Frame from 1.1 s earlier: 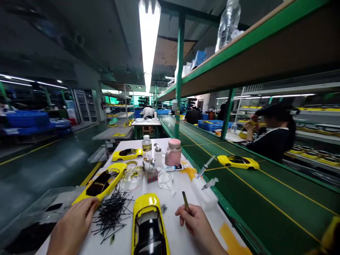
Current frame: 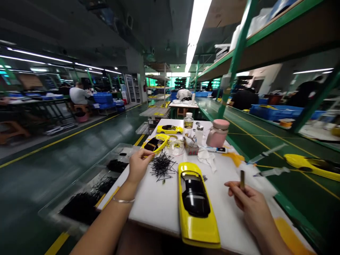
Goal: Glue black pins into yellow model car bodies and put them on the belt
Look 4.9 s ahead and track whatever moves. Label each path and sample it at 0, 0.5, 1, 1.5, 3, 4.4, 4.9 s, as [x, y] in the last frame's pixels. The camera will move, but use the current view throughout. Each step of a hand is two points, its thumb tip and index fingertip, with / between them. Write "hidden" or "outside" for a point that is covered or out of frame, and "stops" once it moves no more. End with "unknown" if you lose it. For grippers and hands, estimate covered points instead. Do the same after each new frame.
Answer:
metal tweezers: [242, 181] [248, 195] [255, 212] [263, 233] [291, 174] [256, 202] [233, 209]
glue syringe with purple tip: [274, 172] [274, 172] [274, 172] [274, 172] [270, 171] [225, 208] [207, 212]
single black pin: [152, 154] [193, 194] [212, 222] [228, 221] [180, 146] [180, 150] [180, 150]
left hand: [154, 154]/[152, 155] [181, 193]/[184, 186] [193, 219]/[193, 205] [203, 209]/[218, 207] [181, 148]/[179, 149] [183, 155]/[181, 156] [182, 155]/[181, 156]
right hand: [228, 184]/[229, 193] [208, 202]/[201, 193] [231, 228]/[225, 225] [239, 217]/[240, 225] [265, 171]/[270, 166] [256, 194]/[241, 220] [226, 202]/[214, 223]

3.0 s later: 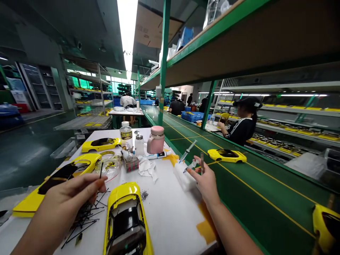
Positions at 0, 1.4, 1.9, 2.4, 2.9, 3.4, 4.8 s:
metal tweezers: [202, 164] [170, 225] [153, 245] [151, 246] [164, 229] [177, 219] [189, 202]
glue syringe with purple tip: [192, 166] outside outside outside outside [157, 246] [170, 215]
left hand: [101, 175]/[103, 175] [108, 182]/[108, 182] [107, 182]/[107, 184] [107, 182]/[107, 184] [107, 182]/[107, 184] [107, 181]/[107, 183] [104, 183]/[103, 181]
right hand: [189, 167]/[192, 160] [170, 213]/outside [148, 239]/outside [143, 241]/outside [159, 224]/outside [171, 213]/[171, 246] [183, 197]/[179, 221]

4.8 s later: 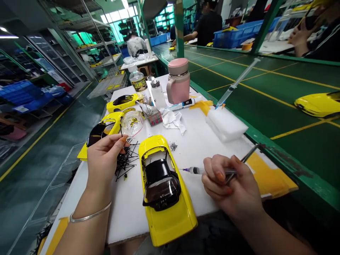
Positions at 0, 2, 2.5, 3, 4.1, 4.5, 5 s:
metal tweezers: [243, 161] hidden hidden [233, 216] [198, 210] [199, 201] [268, 205]
glue syringe with purple tip: [207, 171] [257, 115] stops
single black pin: [121, 128] hidden hidden [180, 227] [169, 202] [170, 194] hidden
right hand: [232, 154]/[224, 182] outside unknown

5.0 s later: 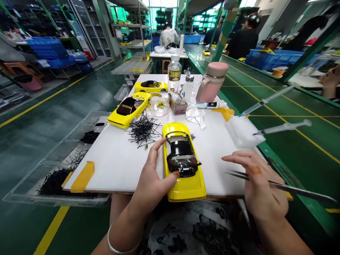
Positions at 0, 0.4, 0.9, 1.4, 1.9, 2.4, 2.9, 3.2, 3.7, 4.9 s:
metal tweezers: [279, 186] [254, 151] [215, 128] [216, 127] [215, 127] [215, 128] [222, 131] [219, 142] [216, 143] [219, 148]
left hand: [175, 170]/[165, 141] [178, 165]/[166, 140] [173, 164]/[164, 144] [170, 165]/[167, 148] [170, 165]/[168, 151] stops
right hand: [247, 165]/[224, 163] [229, 148]/[227, 148] [203, 130]/[202, 130] [202, 128]/[201, 125] [201, 128]/[201, 125] [201, 128]/[200, 126] [205, 137]/[204, 140] [207, 148]/[202, 151] [204, 149]/[199, 153] [205, 153]/[200, 155]

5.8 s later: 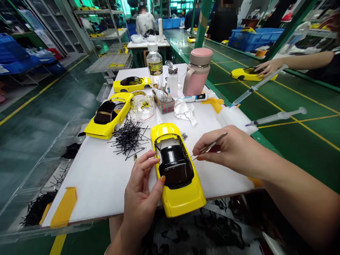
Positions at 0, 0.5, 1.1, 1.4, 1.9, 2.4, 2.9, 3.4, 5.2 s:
yellow model car body: [176, 167] [176, 167] [177, 167] [176, 167] [176, 167] [176, 167] [175, 167] [176, 167] outside
metal tweezers: [211, 145] [217, 140] [213, 138] [212, 140] [207, 148] [215, 150] [201, 172] [201, 173] outside
right hand: [197, 156]/[194, 158] [198, 155]/[197, 154] [194, 148]/[196, 149] [194, 149]/[195, 152] [192, 153]/[192, 156] [214, 155]/[200, 150] [206, 170]/[193, 156] [206, 171]/[193, 157] outside

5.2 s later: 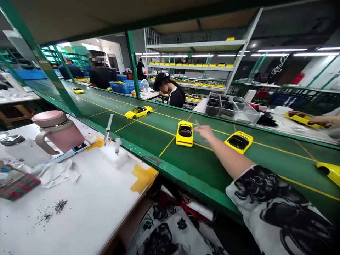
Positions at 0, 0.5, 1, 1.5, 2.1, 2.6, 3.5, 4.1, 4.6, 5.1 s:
yellow model car body: [239, 142] [238, 153] [112, 199] [45, 248] [44, 250] [44, 250] [50, 247] stops
metal tweezers: [197, 125] [229, 141] [171, 161] [62, 198] [105, 162] [134, 137] [126, 149] [99, 159] [65, 199] [45, 218]
glue syringe with purple tip: [117, 145] [117, 145] [117, 145] [117, 145] [117, 145] [119, 145] [116, 151] [91, 184] [52, 235] outside
right hand: [193, 129]/[195, 129] [222, 125]/[224, 129] [118, 188]/[133, 182] [60, 205]/[43, 212] [42, 219]/[54, 203] [115, 146]/[120, 137] [108, 154]/[113, 143] [95, 154]/[92, 176] [64, 196]/[32, 223] [40, 225]/outside

